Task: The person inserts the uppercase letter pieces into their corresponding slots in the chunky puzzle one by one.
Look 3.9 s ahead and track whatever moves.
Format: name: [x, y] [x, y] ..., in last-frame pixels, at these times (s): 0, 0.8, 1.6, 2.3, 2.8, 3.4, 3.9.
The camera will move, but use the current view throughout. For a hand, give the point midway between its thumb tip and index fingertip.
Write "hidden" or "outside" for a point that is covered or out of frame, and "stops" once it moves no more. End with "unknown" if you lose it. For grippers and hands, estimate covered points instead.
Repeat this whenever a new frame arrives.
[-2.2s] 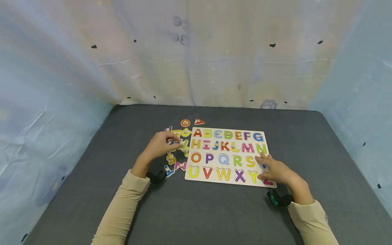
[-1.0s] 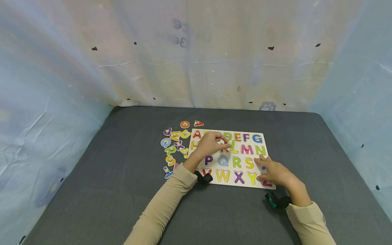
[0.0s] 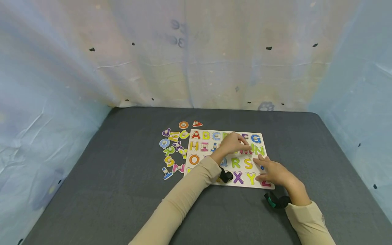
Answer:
green letter N piece: [253, 148] [261, 150] stops
left hand: [247, 148] [257, 150] [257, 151] [251, 147] [238, 141] [211, 126] [194, 121]

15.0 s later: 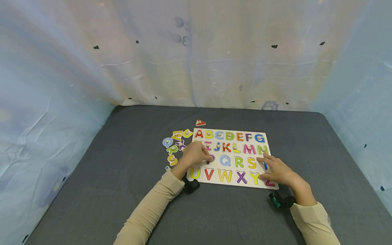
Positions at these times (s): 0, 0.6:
left hand: [208, 160] [197, 147]

